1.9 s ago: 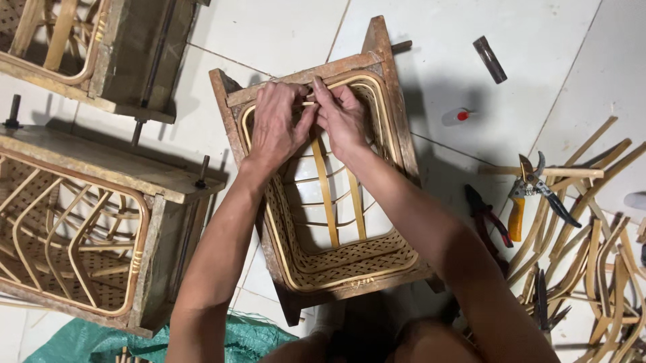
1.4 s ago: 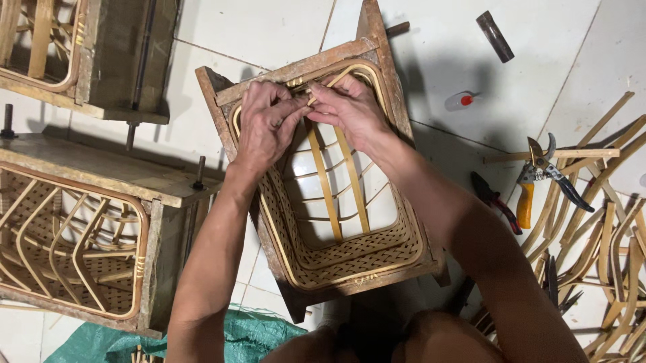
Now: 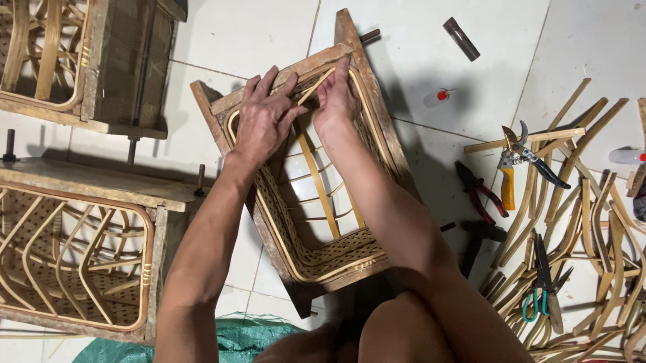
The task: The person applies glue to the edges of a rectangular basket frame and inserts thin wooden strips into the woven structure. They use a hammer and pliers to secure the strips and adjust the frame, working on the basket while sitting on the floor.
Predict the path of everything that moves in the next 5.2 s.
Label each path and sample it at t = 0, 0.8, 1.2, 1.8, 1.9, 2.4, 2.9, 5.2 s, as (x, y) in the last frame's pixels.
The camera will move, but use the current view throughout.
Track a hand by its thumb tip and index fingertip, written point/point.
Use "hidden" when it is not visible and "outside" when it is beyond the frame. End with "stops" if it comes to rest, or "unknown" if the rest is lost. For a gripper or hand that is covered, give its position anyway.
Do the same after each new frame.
woven basket in wooden mold: (315, 171) (313, 170) (328, 168) (322, 161) (319, 161) (319, 161) (321, 160) hidden
hammer: (472, 250) (472, 250) (472, 250) (477, 252) (487, 245) (485, 233) (496, 200) (458, 251)
left hand: (305, 113)/(291, 115) (290, 100)/(279, 104) unknown
right hand: (348, 57)/(336, 69) (415, 226)/(432, 235) (421, 244)/(432, 240) (468, 253)/(489, 247) (475, 254)/(493, 239) (487, 251)/(483, 235) (439, 222)/(433, 206) (490, 245)/(487, 237)

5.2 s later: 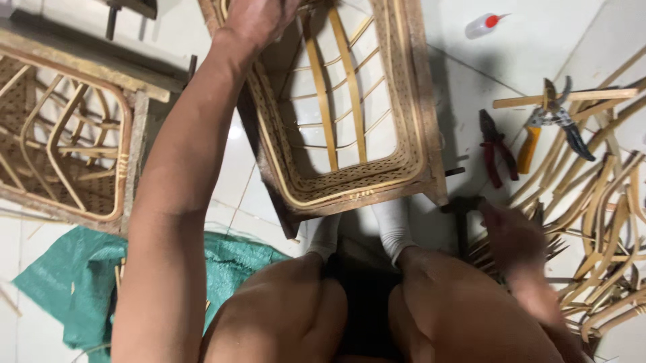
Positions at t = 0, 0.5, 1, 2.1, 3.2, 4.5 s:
woven basket in wooden mold: hidden (331, 83) (324, 81) (341, 76) (342, 97) (345, 106)
right hand: (492, 210)/(491, 203) (293, 204)/(301, 199) (289, 202)/(297, 196) (402, 46)/(412, 11) (254, 84)/(258, 79) (268, 139)/(274, 133)

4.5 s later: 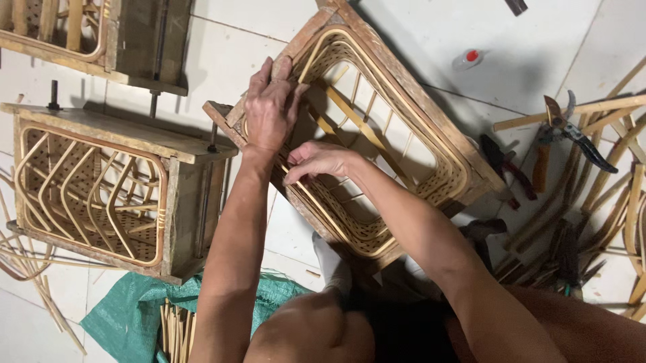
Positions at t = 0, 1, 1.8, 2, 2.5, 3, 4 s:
woven basket in wooden mold: (355, 139) (357, 143) (370, 137) (367, 141) (366, 139) (364, 140) (337, 127)
left hand: (302, 87)/(292, 88) (294, 88)/(287, 84) (305, 78)/(292, 57) (303, 77)/(291, 59) (301, 74)/(292, 58) (297, 72)/(288, 57) (273, 60)/(268, 47)
right hand: (289, 181)/(294, 174) (282, 175)/(282, 176) (409, 91)/(384, 83) (404, 93)/(382, 85) (402, 93)/(384, 82) (403, 95)/(381, 83) (398, 149)/(415, 138)

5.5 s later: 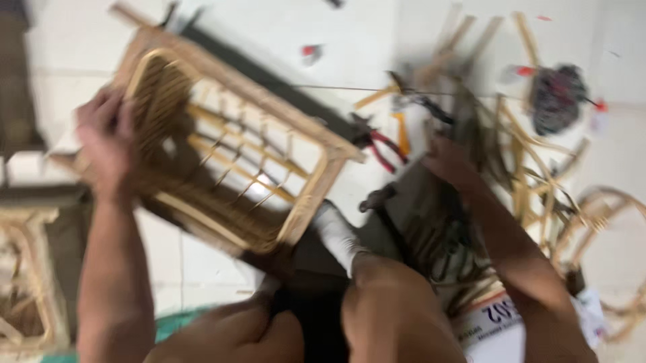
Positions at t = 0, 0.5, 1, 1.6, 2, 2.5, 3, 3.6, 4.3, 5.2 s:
woven basket in wooden mold: (222, 151) (224, 160) (225, 162) (216, 170) (211, 166) (229, 166) (249, 162) (184, 162) (244, 158) (244, 156)
hammer: (390, 222) (390, 222) (390, 222) (390, 222) (390, 222) (390, 222) (390, 222) (391, 207) (395, 79) (211, 232)
curved bamboo brace strip: hidden (413, 148) (272, 137) (244, 137) (246, 136) (255, 135) (255, 116) (159, 125) (206, 115) (206, 115)
left hand: (127, 112)/(119, 97) (132, 112)/(119, 97) (132, 120)/(119, 101) (139, 118)/(121, 101) (137, 125)/(127, 98) (149, 134)/(111, 100) (157, 149)/(135, 169) (124, 224)/(109, 237) (173, 221)/(144, 230) (167, 224)/(142, 230)
right hand: (421, 158)/(428, 150) (353, 66)/(343, 63) (175, 68)/(199, 77) (147, 113)/(138, 101) (151, 120)/(147, 110) (189, 115)/(167, 95) (342, 196)/(346, 186) (397, 203)/(394, 188) (336, 184)/(342, 183) (173, 201)/(175, 231)

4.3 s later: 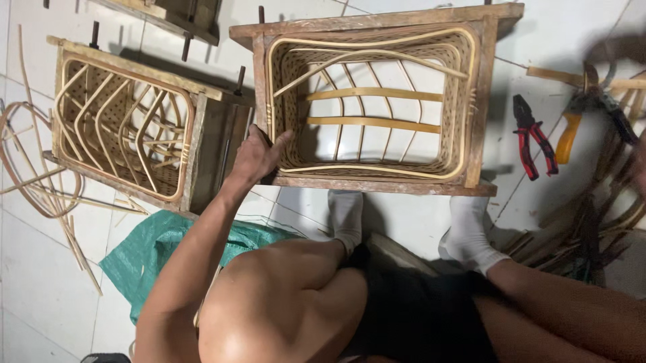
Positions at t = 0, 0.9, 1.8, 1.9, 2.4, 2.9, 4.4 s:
woven basket in wooden mold: (371, 106) (372, 104) (363, 94) (361, 98) (368, 98) (375, 86) (356, 91)
hammer: (621, 66) (312, 159) (274, 92) (292, 71) (290, 56) (290, 161) (535, 180)
curved bamboo brace strip: (371, 53) (371, 53) (371, 53) (371, 53) (371, 53) (371, 53) (355, 38)
left hand: (289, 137)/(260, 136) (282, 138)/(258, 135) (275, 107)/(232, 97) (278, 104)/(238, 94) (273, 97)/(253, 91) (281, 97)/(268, 107) (377, 187)/(372, 164)
right hand: (500, 152)/(492, 158) (308, 114)/(296, 143) (258, 87)/(269, 94) (267, 54)/(278, 66) (269, 34)/(283, 46) (277, 169)/(275, 149) (509, 181)/(509, 159)

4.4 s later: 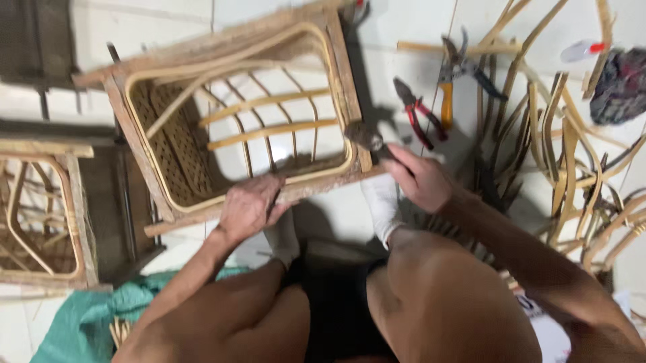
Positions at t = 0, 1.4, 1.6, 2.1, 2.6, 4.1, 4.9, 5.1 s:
woven basket in wooden mold: (240, 119) (241, 134) (255, 136) (241, 136) (241, 135) (238, 133) (242, 135) (247, 142)
hammer: (399, 161) (413, 189) stops
red-handled pliers: (417, 111) (411, 116) (426, 107) (327, 115) (300, 107) (430, 139) (421, 140) (421, 140)
curved bamboo brace strip: (224, 71) (205, 95) (218, 94) (208, 98) (208, 98) (260, 81) (270, 86) (255, 89)
flat bamboo strip: hidden (539, 36) (539, 36) (539, 36) (539, 36) (539, 36) (552, 32) (560, 39)
left hand: (289, 202)/(279, 182) (308, 59)/(273, 53) (316, 50)/(283, 40) (309, 52)/(269, 32) (305, 55)/(269, 25) (271, 66)/(226, 59) (271, 81)/(229, 79) (274, 83)/(234, 77)
right hand: (392, 165)/(389, 145) (410, 143)/(430, 126) (427, 128)/(436, 122) (329, 148)/(315, 132) (288, 126)/(283, 113) (418, 168)/(422, 169) (556, 26)/(559, 31) (576, 23)/(582, 17)

